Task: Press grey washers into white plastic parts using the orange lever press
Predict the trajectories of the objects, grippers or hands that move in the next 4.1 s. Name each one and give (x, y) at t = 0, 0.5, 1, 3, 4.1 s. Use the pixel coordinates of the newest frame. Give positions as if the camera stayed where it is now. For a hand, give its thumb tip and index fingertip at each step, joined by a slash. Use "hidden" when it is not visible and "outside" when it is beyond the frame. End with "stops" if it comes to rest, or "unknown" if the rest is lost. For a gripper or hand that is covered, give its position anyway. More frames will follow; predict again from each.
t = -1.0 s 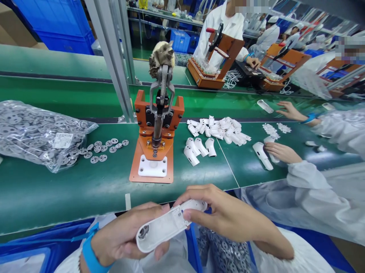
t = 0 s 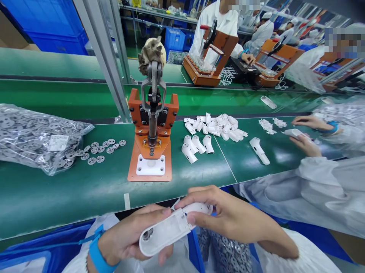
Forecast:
white plastic handle assembly: (174, 227) (169, 229) (222, 167) (232, 147) (232, 147)
white plastic handle shell: (189, 154) (189, 154) (189, 154) (126, 184) (126, 191)
left hand: (174, 206)/(179, 236) (173, 206)/(181, 228) (180, 192)/(175, 185) (112, 168)/(134, 163) (130, 178)/(124, 167)
right hand: (186, 216)/(173, 209) (183, 213)/(175, 209) (233, 169)/(225, 164) unknown

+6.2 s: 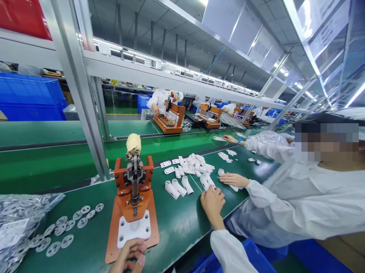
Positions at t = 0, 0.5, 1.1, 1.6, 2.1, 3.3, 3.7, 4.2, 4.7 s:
white plastic handle shell: (204, 181) (211, 186) stops
white plastic handle shell: (187, 185) (187, 185) (195, 185) (202, 185) (172, 222) (171, 235) (176, 235) (180, 245) (178, 243)
white plastic cover plate: hidden hidden hidden (213, 183) (192, 242) (191, 250) (197, 247) (205, 255) (205, 256)
right hand: (206, 191)/(209, 186) (178, 171)/(181, 168) (192, 165)/(194, 164) (213, 174)/(205, 176) (191, 250)/(183, 251) (185, 248)/(174, 245) (192, 245)/(182, 241) (192, 254)/(181, 250) (190, 252)/(179, 241)

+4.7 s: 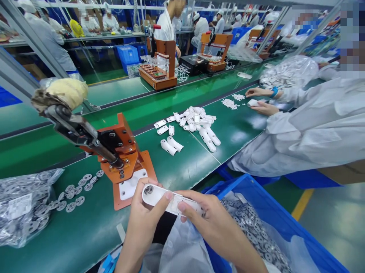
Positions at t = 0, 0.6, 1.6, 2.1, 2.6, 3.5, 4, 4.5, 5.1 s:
white plastic handle shell: (160, 198) (160, 202) (194, 137) (195, 138) (198, 139) (198, 139) (198, 139) (198, 139) hidden
white plastic handle shell: (175, 143) (175, 143) (175, 143) (176, 149) (178, 155) (159, 187) (159, 186) (160, 187) (173, 173)
white plastic cover plate: (187, 206) (189, 210) hidden hidden hidden (207, 150) (207, 150) (207, 150) hidden
white plastic cover plate: hidden hidden hidden hidden (212, 158) (180, 202) (182, 204) (181, 205) (188, 188)
left hand: (168, 190)/(157, 187) (170, 193)/(159, 190) (171, 157)/(170, 153) (179, 138)/(173, 137) (163, 144)/(168, 138) (154, 165)/(151, 157) (152, 166)/(150, 158) (156, 165)/(154, 162) (171, 162)/(168, 160)
right hand: (177, 201)/(168, 192) (180, 203)/(175, 204) (195, 138)/(196, 132) (184, 125)/(189, 122) (213, 147)/(203, 161) (177, 192)/(173, 191) (177, 195)/(168, 191) (175, 197)/(170, 196) (187, 179)/(182, 177)

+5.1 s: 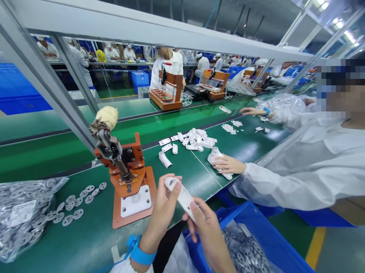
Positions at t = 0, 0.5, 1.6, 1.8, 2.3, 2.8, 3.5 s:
white plastic handle shell: (178, 191) (201, 156) (196, 168) (211, 156) (202, 157) stops
white plastic handle shell: (165, 159) (165, 159) (165, 159) (165, 157) (171, 168) (161, 203) (159, 204)
white plastic cover plate: (192, 209) hidden (209, 181) (208, 177) (205, 167) stops
white plastic cover plate: hidden hidden hidden hidden hidden (183, 146) (176, 226)
left hand: (177, 180)/(174, 177) (172, 159)/(164, 150) (192, 173)/(184, 159) (172, 157)/(163, 150) (173, 164)/(167, 159) (163, 187)/(161, 180) (142, 185)/(156, 185)
right hand: (191, 199)/(185, 197) (208, 166)/(202, 161) (206, 177)/(200, 173) (215, 165)/(214, 160) (182, 150)/(186, 146) (181, 150)/(183, 148) (175, 216)/(168, 215)

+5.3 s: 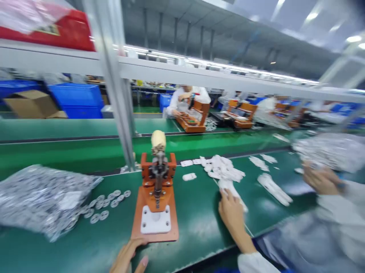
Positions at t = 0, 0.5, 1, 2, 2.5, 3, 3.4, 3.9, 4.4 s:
white plastic handle shell: hidden outside hidden hidden hidden hidden (158, 225) stops

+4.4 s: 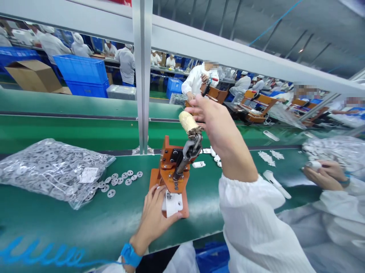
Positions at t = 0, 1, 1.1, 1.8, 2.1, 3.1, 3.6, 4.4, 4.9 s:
white plastic handle shell: (173, 204) hidden hidden (172, 202) (174, 203) (173, 238) hidden hidden (201, 196)
white plastic handle shell: hidden hidden hidden hidden hidden outside outside outside (95, 238)
grey round washer: hidden hidden hidden hidden hidden (110, 196) (110, 196) (107, 197) (118, 214)
press lever with padded handle: (189, 122) (194, 185) (187, 179) (191, 123) stops
right hand: (199, 94)/(192, 102) (202, 203)/(191, 217) (190, 205)/(182, 216) (192, 92)/(189, 99) (173, 218)/(171, 207) (173, 241)/(172, 230) unknown

